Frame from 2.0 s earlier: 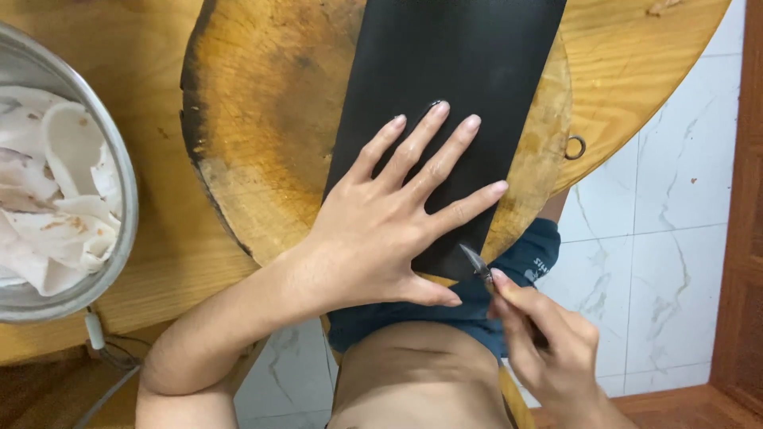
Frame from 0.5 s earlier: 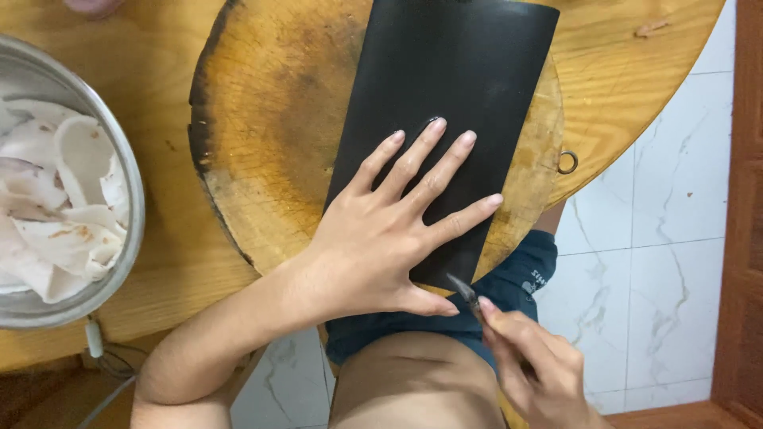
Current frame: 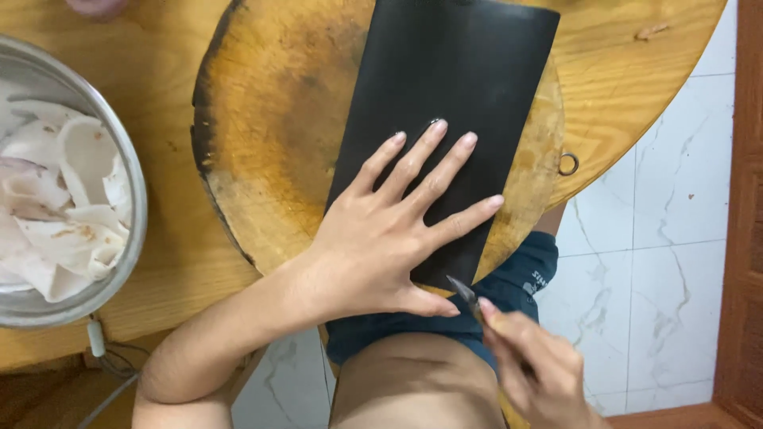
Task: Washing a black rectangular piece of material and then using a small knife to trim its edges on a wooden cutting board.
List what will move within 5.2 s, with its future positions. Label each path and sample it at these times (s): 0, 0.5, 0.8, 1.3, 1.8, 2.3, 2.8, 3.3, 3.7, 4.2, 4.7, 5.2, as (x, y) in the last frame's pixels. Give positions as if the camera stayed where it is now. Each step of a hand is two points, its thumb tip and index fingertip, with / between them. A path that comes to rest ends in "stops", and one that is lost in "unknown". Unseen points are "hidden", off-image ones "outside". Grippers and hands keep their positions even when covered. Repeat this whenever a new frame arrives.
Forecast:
small wooden-handled knife: (489, 323) (492, 319) (497, 304) (499, 304) (498, 303) (495, 306) (491, 313) (500, 307) (493, 329) (505, 318) (500, 317) (497, 323)
right hand: (489, 327)/(484, 307) (491, 323)/(487, 301) (492, 324)/(490, 303) (491, 322)/(490, 306) (493, 319)/(491, 297) (491, 323)/(490, 302) (489, 327)/(488, 307) (497, 327)/(494, 309) (492, 330)/(488, 314) (506, 318)/(494, 305) (511, 319)/(478, 303) (503, 324)/(476, 305)

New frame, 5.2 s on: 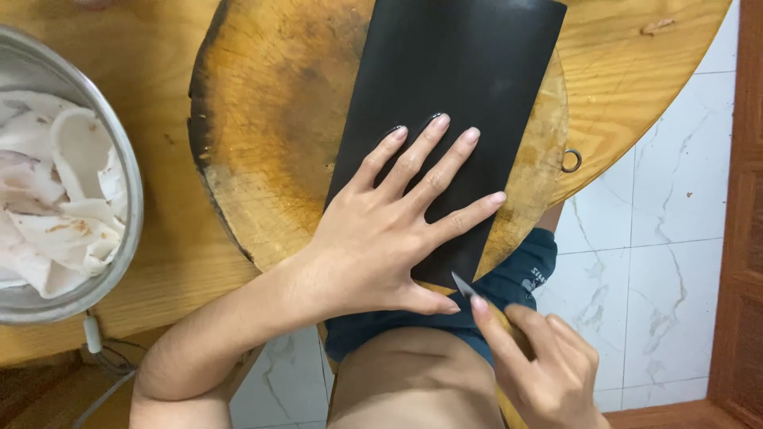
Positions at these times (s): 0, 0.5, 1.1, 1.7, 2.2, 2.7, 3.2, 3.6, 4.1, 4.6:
small wooden-handled knife: (500, 318) (500, 314) (502, 316) (507, 297) (504, 303) (504, 302) (505, 304) (498, 322) stops

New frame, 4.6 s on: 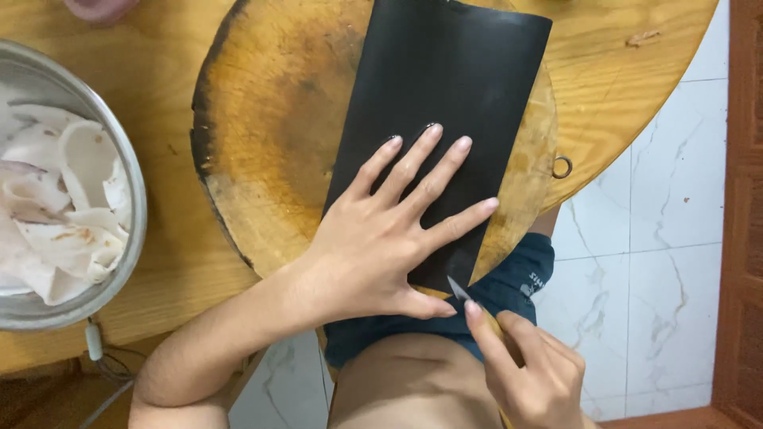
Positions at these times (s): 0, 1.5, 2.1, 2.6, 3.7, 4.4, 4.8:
small wooden-handled knife: (491, 324) (489, 324) (501, 302) (498, 305) (494, 315) (498, 303) (486, 325)

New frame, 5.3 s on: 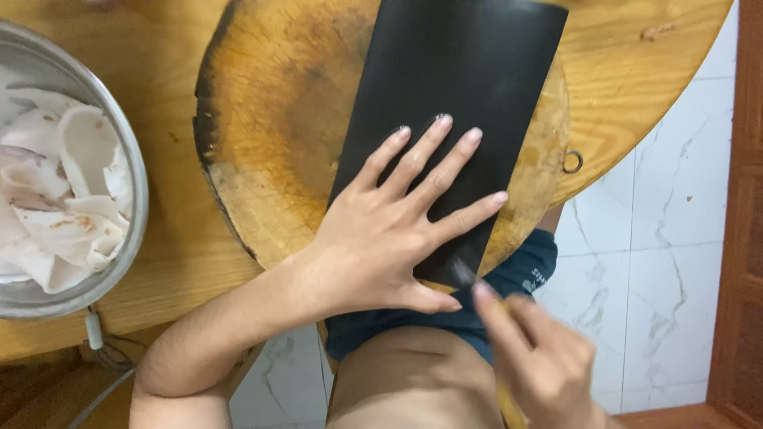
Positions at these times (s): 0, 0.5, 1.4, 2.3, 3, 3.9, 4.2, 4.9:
small wooden-handled knife: (498, 307) (509, 297) (498, 308) (495, 313) (492, 318) (493, 317) (514, 329) (492, 305)
right hand: (505, 319)/(478, 295) (510, 314)/(482, 290) (504, 310)/(480, 291) (495, 313)/(478, 294) (505, 314)/(481, 290) (494, 315)/(475, 303) (498, 321)/(495, 292) (495, 311)/(494, 269)

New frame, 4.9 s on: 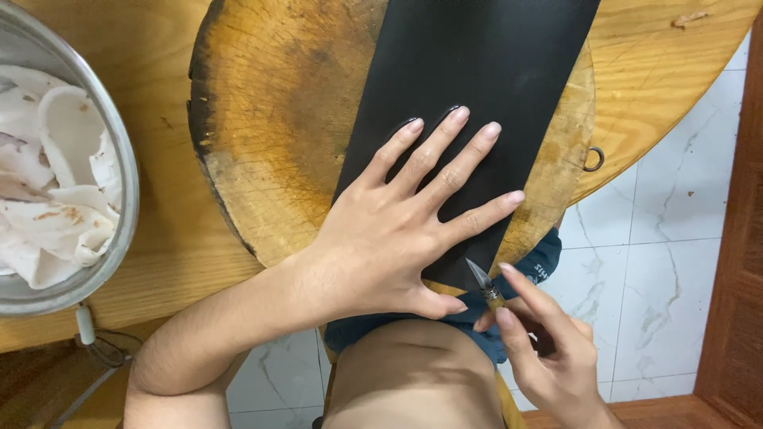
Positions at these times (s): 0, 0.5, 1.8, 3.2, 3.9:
small wooden-handled knife: (501, 309) (517, 308) (514, 312) (512, 321) (510, 320)
right hand: (503, 315)/(504, 271) (513, 315)/(508, 287) (500, 317)/(497, 291) stops

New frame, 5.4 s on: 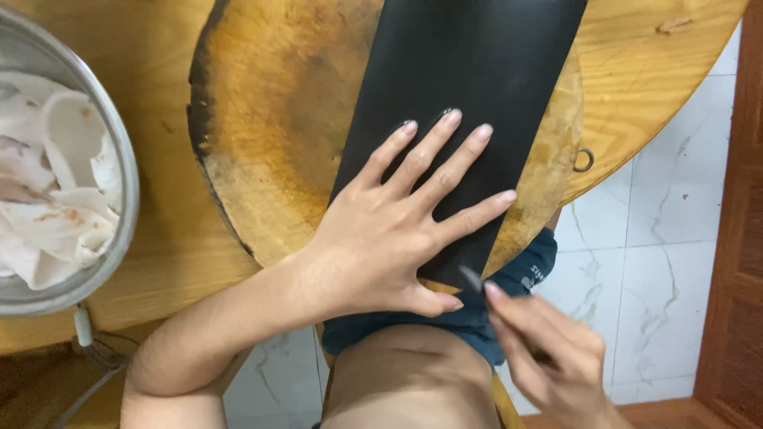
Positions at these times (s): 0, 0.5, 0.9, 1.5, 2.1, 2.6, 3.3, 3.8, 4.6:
small wooden-handled knife: (505, 316) (507, 315) (503, 317) (507, 317) (507, 306) (507, 303) (509, 308) (541, 328) (507, 312)
left hand: (458, 298)/(515, 192) (459, 299)/(516, 193) (459, 300)/(516, 192) (456, 300)/(516, 194) (459, 300)/(518, 192) (454, 303)/(515, 194) (460, 303)/(518, 196) (448, 311)/(513, 197) (465, 304)/(514, 196)
right hand: (493, 311)/(490, 286) (493, 314)/(490, 288) (493, 312)/(493, 286) (495, 314)/(489, 289) (496, 306)/(491, 283) (497, 306)/(494, 283) (494, 316)/(492, 289) (530, 318)/(546, 291) (501, 305)/(484, 297)

